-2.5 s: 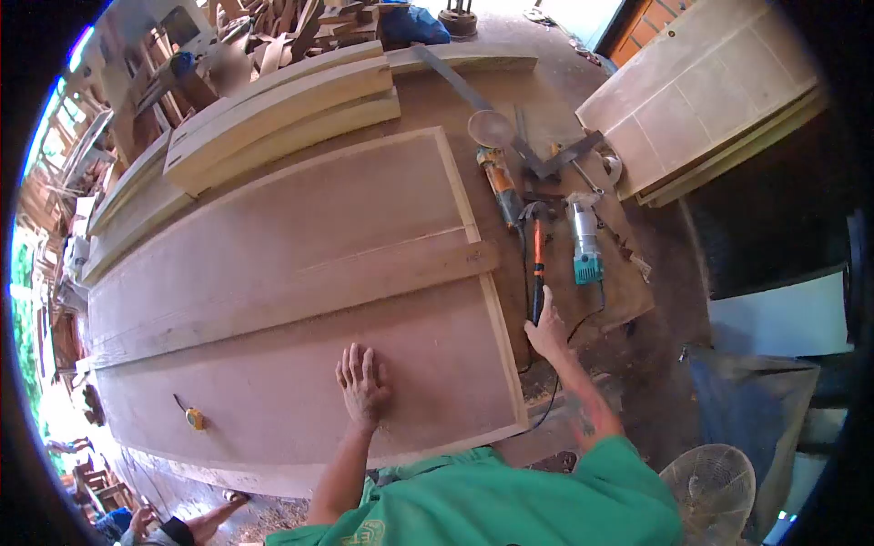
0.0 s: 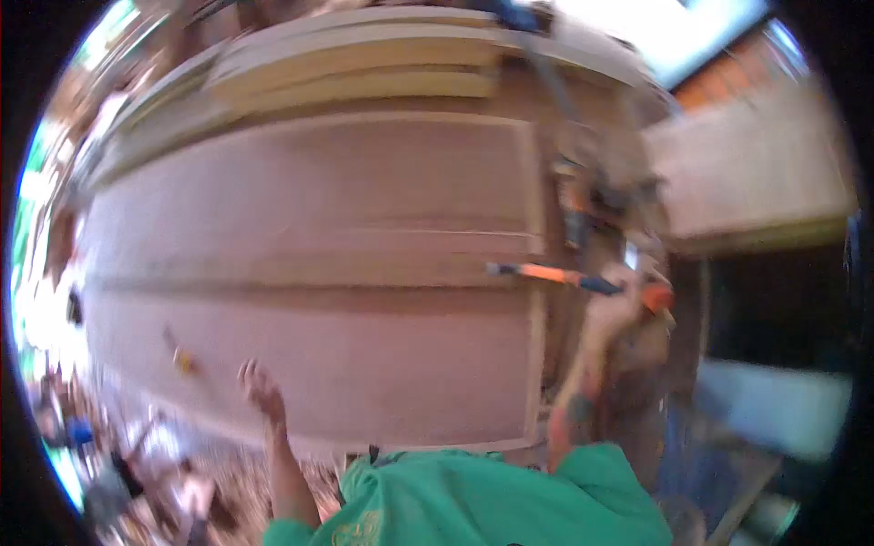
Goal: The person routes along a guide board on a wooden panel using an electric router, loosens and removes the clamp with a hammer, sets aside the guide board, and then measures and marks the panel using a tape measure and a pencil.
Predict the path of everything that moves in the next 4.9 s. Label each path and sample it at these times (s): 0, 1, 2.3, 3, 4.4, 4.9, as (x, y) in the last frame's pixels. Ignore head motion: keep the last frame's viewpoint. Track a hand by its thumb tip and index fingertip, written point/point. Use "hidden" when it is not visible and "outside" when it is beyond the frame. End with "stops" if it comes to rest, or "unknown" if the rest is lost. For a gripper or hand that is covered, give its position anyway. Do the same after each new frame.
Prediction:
orange and black claw hammer: (571, 278) (638, 297) (589, 296) (581, 294) (581, 282) (598, 259)
metal F-clamp with yellow handle: hidden (605, 187) (458, 291) (430, 282) (418, 289) (477, 281)
left hand: (262, 367)/(256, 359) (600, 229)/(601, 219) (448, 363)/(440, 359) (465, 277)/(464, 252) (420, 301)/(400, 290) (478, 285)/(472, 283)
right hand: (617, 269)/(611, 271) (636, 317)/(649, 324) (624, 302)/(634, 318) (617, 301)/(630, 316) (645, 267)/(645, 287) (671, 224)/(666, 247)

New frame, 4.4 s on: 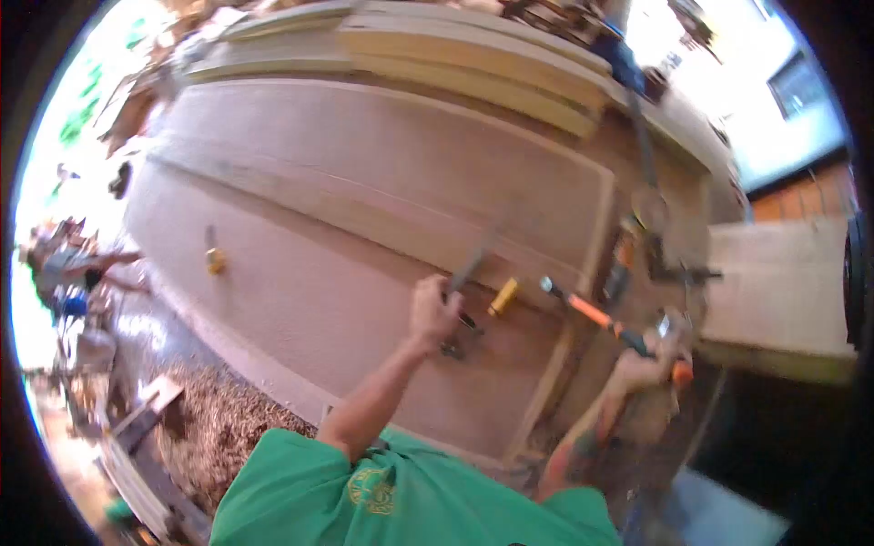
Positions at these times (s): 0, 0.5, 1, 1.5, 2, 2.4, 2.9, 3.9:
orange and black claw hammer: (610, 325) (631, 317) (630, 318) (628, 324) (620, 324) (626, 312) (615, 309) (460, 250)
metal F-clamp with yellow handle: (462, 283) (517, 296) (521, 293) (527, 288) stops
left hand: (459, 293)/(445, 276) (517, 299)/(512, 295) (522, 290)/(510, 289) (573, 282)/(567, 279) (567, 284)/(569, 280) (570, 281)/(571, 275) (562, 285)/(564, 278) (485, 257)/(494, 249)
right hand: (672, 332)/(666, 349) (707, 307)/(696, 327) (709, 313)/(699, 331) (705, 320)/(697, 337) (735, 384)/(725, 348) (740, 325)/(727, 332) (743, 319)/(732, 321) (445, 272)/(458, 243)

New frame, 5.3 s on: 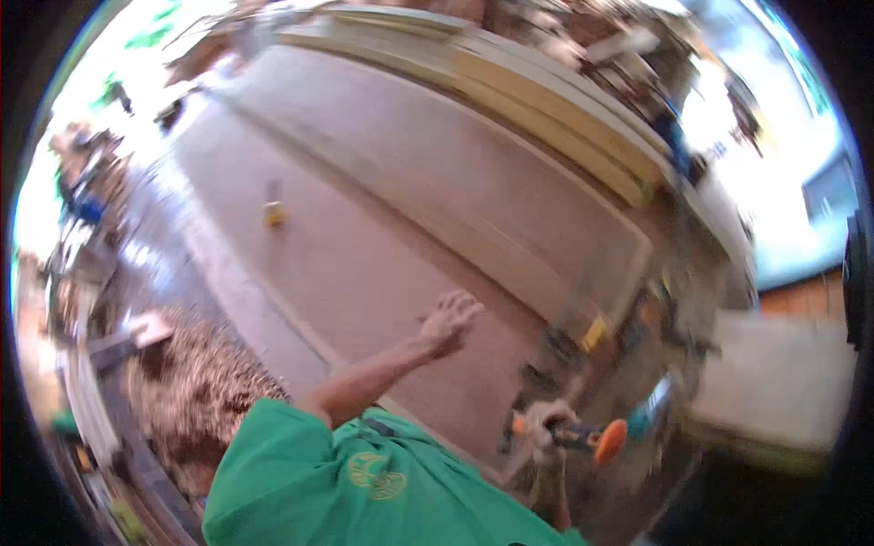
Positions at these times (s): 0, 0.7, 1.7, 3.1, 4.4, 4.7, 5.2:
orange and black claw hammer: (552, 433) (548, 477) (388, 191) (321, 120) (332, 121) (337, 119) (328, 126)
metal F-clamp with yellow handle: (571, 334) (564, 331) (401, 216) (381, 200) stops
left hand: (468, 323)/(477, 305) (565, 378)/(575, 347) (352, 197)/(358, 198) (322, 166)/(317, 159) (346, 144)/(336, 131) (354, 176)/(345, 163) (361, 197)/(361, 190)
right hand: (536, 425)/(540, 420) (539, 472)/(541, 472) (385, 170)/(400, 174) (290, 87)/(298, 94) (298, 87)/(310, 86) (309, 81)/(317, 86) (291, 95)/(300, 98)

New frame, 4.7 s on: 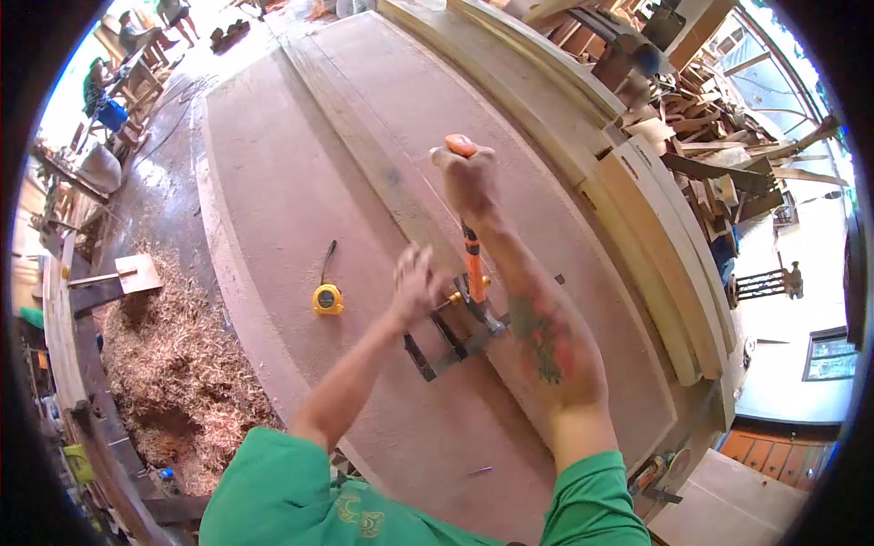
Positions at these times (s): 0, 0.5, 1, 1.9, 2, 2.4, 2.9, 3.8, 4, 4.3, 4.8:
orange and black claw hammer: (471, 243) (453, 245) (462, 258) (507, 483) (484, 499) outside outside outside outside (459, 528) (480, 458)
left hand: (442, 274)/(434, 249) (447, 318)/(448, 304) (444, 218)/(436, 197) (463, 379)/(478, 394) (450, 388)/(466, 395) (463, 478)/(477, 474) (487, 465)/(480, 453) (543, 500)/(547, 479) (441, 450)/(439, 433) (336, 428)/(335, 416) (224, 357)/(230, 355)
right hand: (445, 150)/(453, 164) (405, 154)/(418, 166) (438, 210)/(449, 229) (550, 527)/(551, 518) (513, 534)/(521, 526) outside outside outside outside (436, 516)/(450, 511) (493, 376)/(503, 390)

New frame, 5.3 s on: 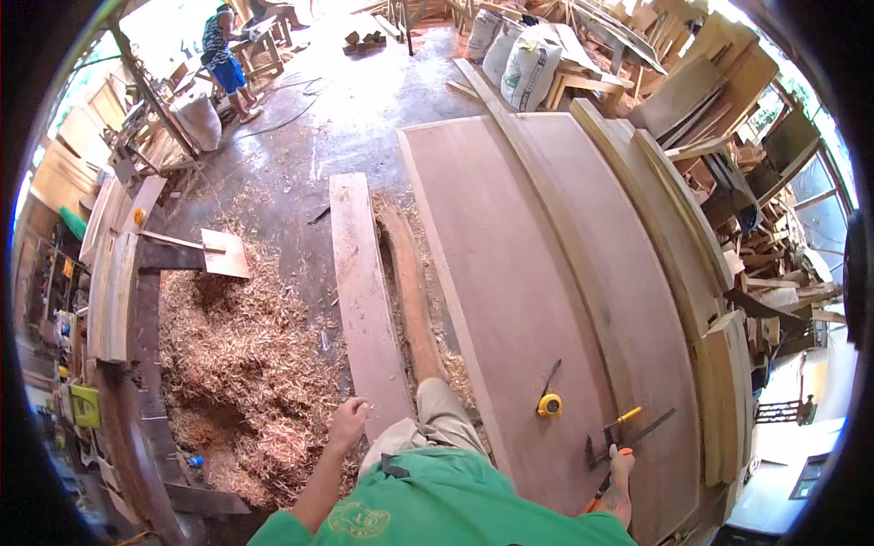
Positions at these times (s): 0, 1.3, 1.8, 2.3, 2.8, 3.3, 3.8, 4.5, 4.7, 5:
orange and black claw hammer: (605, 485) (509, 165) (506, 112) (499, 57) (503, 58) (501, 75) (504, 73) (496, 65) (491, 63) (499, 62)
metal F-clamp with yellow handle: (625, 442) (512, 205) (466, 155) (478, 154) (503, 169) (504, 150) (499, 146) (505, 134) stops
left hand: (365, 403)/(366, 401) (491, 149)/(494, 159) (459, 117)/(457, 122) (468, 116)/(464, 122) (495, 130)/(492, 137) (492, 123)/(491, 121) (497, 127)/(492, 131) (483, 100)/(477, 94) (497, 103)/(493, 94) (492, 104)/(489, 94)
right hand: (613, 441)/(616, 452) (515, 139)/(525, 141) (509, 106)/(519, 106) (506, 45)/(509, 48) (505, 48)/(509, 49) (495, 55)/(502, 58) (497, 54)/(504, 56) (481, 47)/(485, 56) (481, 44)/(486, 55) (487, 47)/(491, 56)

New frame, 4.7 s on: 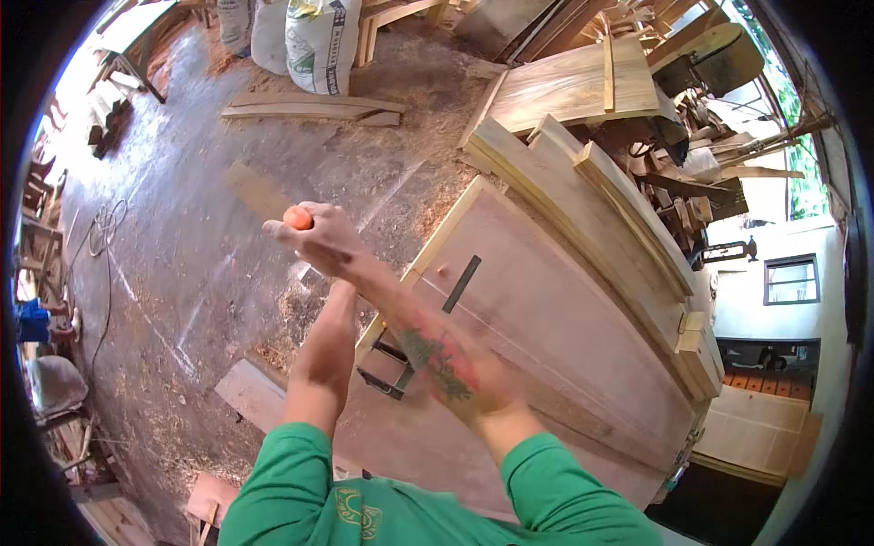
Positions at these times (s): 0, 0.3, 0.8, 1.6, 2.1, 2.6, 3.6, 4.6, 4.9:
orange and black claw hammer: (335, 266) (367, 289) (397, 356) (435, 344) (423, 357) (481, 468) (512, 529) (524, 494) (502, 483)
left hand: (351, 234)/(332, 214) (343, 239)/(325, 219) (351, 237)/(334, 214) (355, 242)/(343, 218) (355, 241)/(346, 217) (352, 234)/(333, 218) (454, 443)/(457, 444) (397, 394)/(392, 368) (410, 377)/(404, 353)
right hand: (270, 221)/(296, 227) (309, 265)/(325, 260) (421, 397)/(421, 387) (470, 329)/(465, 338) (436, 360)/(438, 368) (534, 509)/(530, 511) outside (573, 496)/(566, 499) (544, 490)/(537, 490)

